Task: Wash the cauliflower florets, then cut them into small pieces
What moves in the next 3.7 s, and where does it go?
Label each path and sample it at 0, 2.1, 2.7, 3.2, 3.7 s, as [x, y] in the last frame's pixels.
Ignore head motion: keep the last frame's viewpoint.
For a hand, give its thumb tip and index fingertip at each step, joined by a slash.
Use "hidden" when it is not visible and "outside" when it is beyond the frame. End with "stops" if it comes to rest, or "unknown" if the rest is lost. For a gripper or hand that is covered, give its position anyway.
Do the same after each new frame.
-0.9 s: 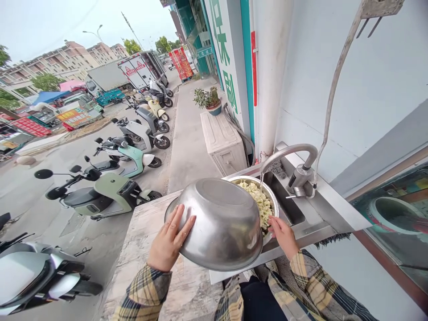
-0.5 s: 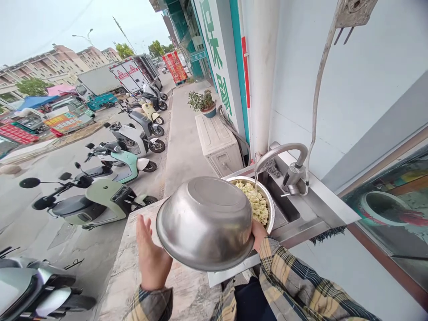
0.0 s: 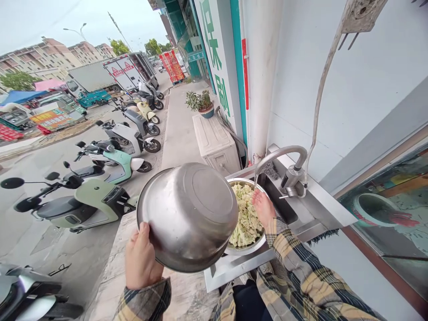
large steel basin: [187, 217] [193, 224] [221, 214] [220, 211] [206, 216]
left hand: [151, 220]/[152, 222] [170, 239]/[173, 233] [221, 207]/[222, 207] [221, 190]/[220, 192] [187, 210]/[190, 207]
right hand: [259, 193]/[255, 193] [233, 179]/[227, 176] unknown

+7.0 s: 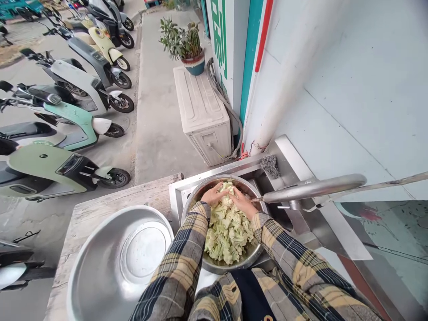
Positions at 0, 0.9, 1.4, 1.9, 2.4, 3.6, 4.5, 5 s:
handful of cauliflower florets: hidden hidden hidden hidden hidden [227, 201] [160, 241] [136, 263]
left hand: [227, 191]/[223, 184] [222, 208]/[228, 196] [220, 208]/[211, 189] [216, 218]/[220, 206] [215, 217]/[207, 191] [230, 216]/[227, 189] [180, 260]/[160, 231] [153, 265]/[127, 253]

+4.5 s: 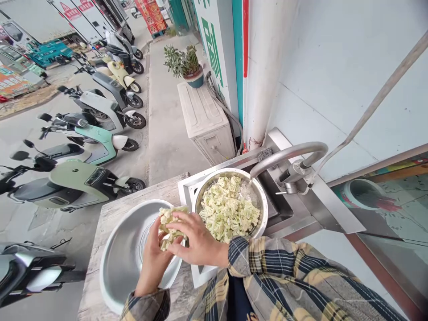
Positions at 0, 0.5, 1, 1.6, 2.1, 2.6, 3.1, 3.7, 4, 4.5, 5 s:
handful of cauliflower florets: [172, 226] [153, 247] stops
left hand: [187, 231]/[170, 209] [167, 242]/[146, 233] [229, 218]/[220, 194] [222, 218]/[214, 198] [230, 219]/[227, 202] [227, 217]/[220, 195] [218, 204]/[214, 199] [230, 210]/[227, 195] [218, 200]/[217, 195] [219, 205]/[215, 193] [225, 212]/[222, 193]
right hand: [170, 248]/[166, 227] [225, 217]/[223, 203] unknown

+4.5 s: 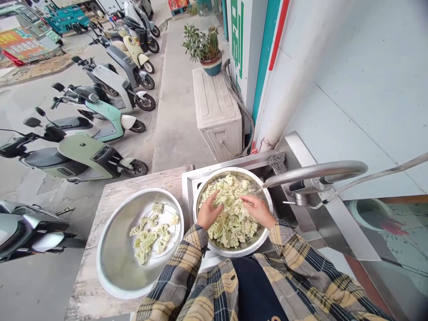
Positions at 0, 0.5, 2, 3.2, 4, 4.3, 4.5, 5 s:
handful of cauliflower florets: hidden [229, 202] [129, 243] [146, 241] stops
left hand: [222, 204]/[219, 191] [227, 212]/[226, 192] [132, 253]/[115, 235] [232, 214]/[225, 188] [225, 211]/[220, 192] [232, 223]/[229, 194] [230, 217]/[224, 193] [229, 214]/[231, 194]
right hand: [245, 203]/[239, 198] [237, 199]/[233, 191] [127, 267]/[126, 239] [245, 208]/[253, 191] [246, 195]/[250, 184] [232, 207]/[229, 197] [234, 214]/[236, 192] [236, 208]/[235, 197]

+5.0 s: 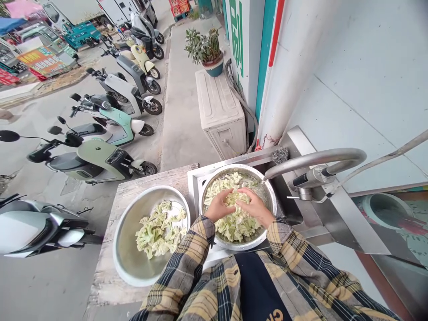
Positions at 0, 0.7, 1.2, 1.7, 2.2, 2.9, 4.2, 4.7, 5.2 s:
handful of cauliflower florets: [235, 202] [237, 206] [234, 207] [234, 207] [231, 207] [163, 232] stops
left hand: [233, 208]/[235, 189] [233, 208]/[232, 194] [219, 206]/[225, 198] [216, 205]/[227, 200] [213, 205]/[220, 199] [148, 236]/[147, 231] [223, 212]/[223, 204] [223, 215]/[223, 210] [226, 212]/[225, 209]

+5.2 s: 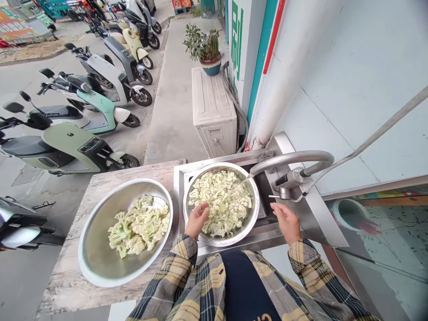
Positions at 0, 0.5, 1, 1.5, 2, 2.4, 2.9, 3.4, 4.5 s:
left hand: [211, 208]/[210, 205] [212, 207]/[211, 204] [212, 206]/[213, 198] [211, 208]/[211, 200] [211, 210]/[211, 201] [210, 210]/[210, 201] [210, 209]/[210, 201] [210, 209]/[210, 201] [199, 211]/[201, 207]
right hand: [275, 208]/[272, 204] [270, 195]/[266, 193] [268, 195]/[267, 193] [273, 193]/[271, 193] [272, 192]/[272, 195] [271, 192]/[273, 195] [266, 193]/[264, 193] [268, 191]/[268, 190] [232, 212]/[231, 195]

